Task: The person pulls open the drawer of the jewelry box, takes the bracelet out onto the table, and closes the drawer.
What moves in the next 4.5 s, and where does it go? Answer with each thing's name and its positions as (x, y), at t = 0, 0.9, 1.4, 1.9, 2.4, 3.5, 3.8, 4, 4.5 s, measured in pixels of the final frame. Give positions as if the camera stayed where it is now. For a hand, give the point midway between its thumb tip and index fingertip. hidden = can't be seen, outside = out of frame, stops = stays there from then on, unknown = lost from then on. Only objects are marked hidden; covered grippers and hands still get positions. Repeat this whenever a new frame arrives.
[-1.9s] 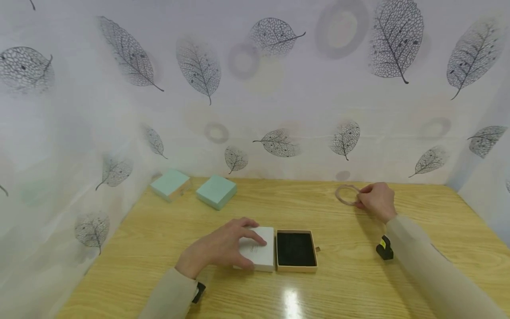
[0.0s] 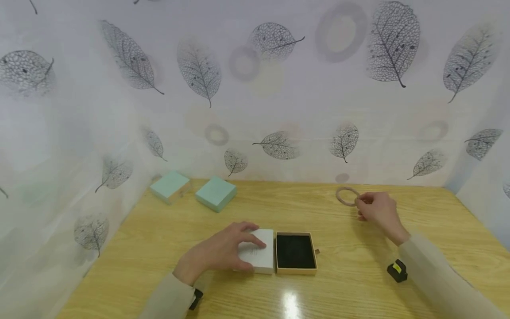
right hand: (356, 202) (312, 249) (311, 249) (310, 248) (308, 247) (303, 247) (302, 247) stops

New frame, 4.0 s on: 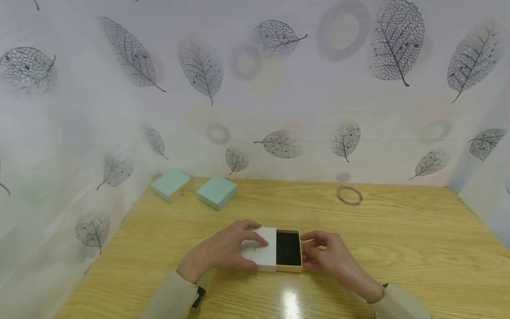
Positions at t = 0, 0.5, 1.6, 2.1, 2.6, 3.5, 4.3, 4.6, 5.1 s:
right hand: (303, 246) (300, 246) (295, 245) (293, 245) (289, 245) (284, 245) (280, 245) stops

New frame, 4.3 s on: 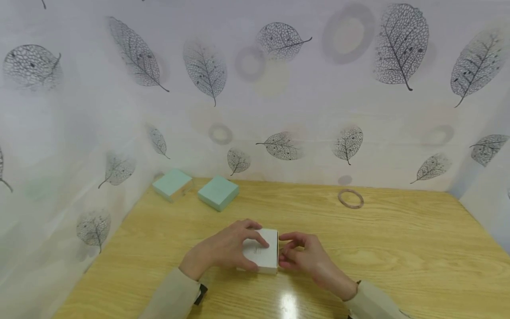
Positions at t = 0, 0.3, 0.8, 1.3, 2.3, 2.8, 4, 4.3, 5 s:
white jewelry box with drawer: (260, 251) (260, 251) (259, 251) (259, 251) (263, 247) (273, 239) (305, 218) (309, 213) (312, 205)
left hand: (262, 259) (262, 259) (263, 259) (262, 259) (266, 258) (277, 249) (310, 227) (314, 221) (317, 213)
right hand: (281, 247) (281, 246) (280, 247) (279, 247) (344, 243) (363, 246) (372, 245) (374, 245) (377, 246)

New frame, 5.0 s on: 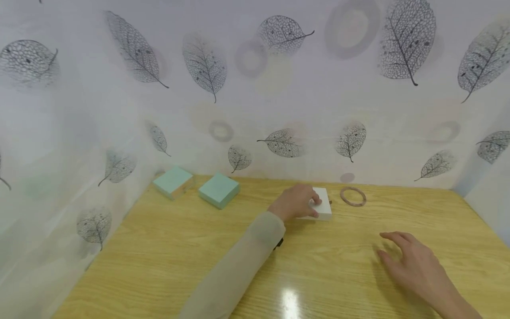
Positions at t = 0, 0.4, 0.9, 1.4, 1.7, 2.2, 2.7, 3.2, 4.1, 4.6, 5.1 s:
white jewelry box with drawer: (314, 203) (315, 202) (315, 199) (317, 197) (317, 195) stops
mint green jewelry box with drawer: (219, 191) (219, 191) (219, 191) (219, 191) (219, 191) (219, 191) (219, 191) (219, 191) (219, 191) (220, 191) (224, 206)
left hand: (319, 211) (319, 208) (320, 205) (323, 202) (324, 201) (325, 198) (327, 196) (296, 198) (224, 204) (222, 207) (223, 219)

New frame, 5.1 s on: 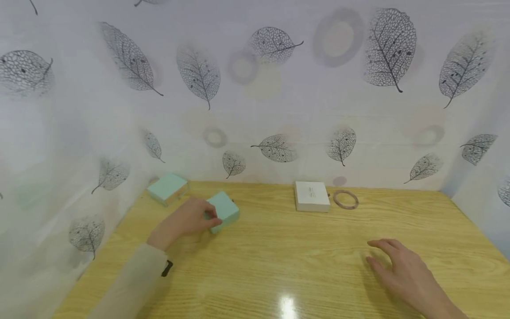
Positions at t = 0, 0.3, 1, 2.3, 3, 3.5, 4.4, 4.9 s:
mint green jewelry box with drawer: (219, 211) (221, 216) (223, 219) (234, 238) (242, 247) (247, 250) (252, 252) (257, 254)
left hand: (218, 224) (222, 218) (223, 223) (233, 246) (243, 256) (247, 259) (253, 261) (257, 262)
right hand: (368, 252) (368, 254) (367, 255) (360, 256) (345, 255) (323, 255) (287, 255) (282, 254)

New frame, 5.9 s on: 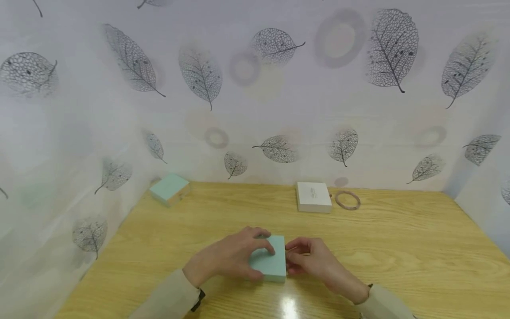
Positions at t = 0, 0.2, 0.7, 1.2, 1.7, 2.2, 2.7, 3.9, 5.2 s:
right hand: (285, 255) (286, 256) (288, 255) (291, 256) (291, 253) (292, 253) (296, 254) (305, 253) (310, 255)

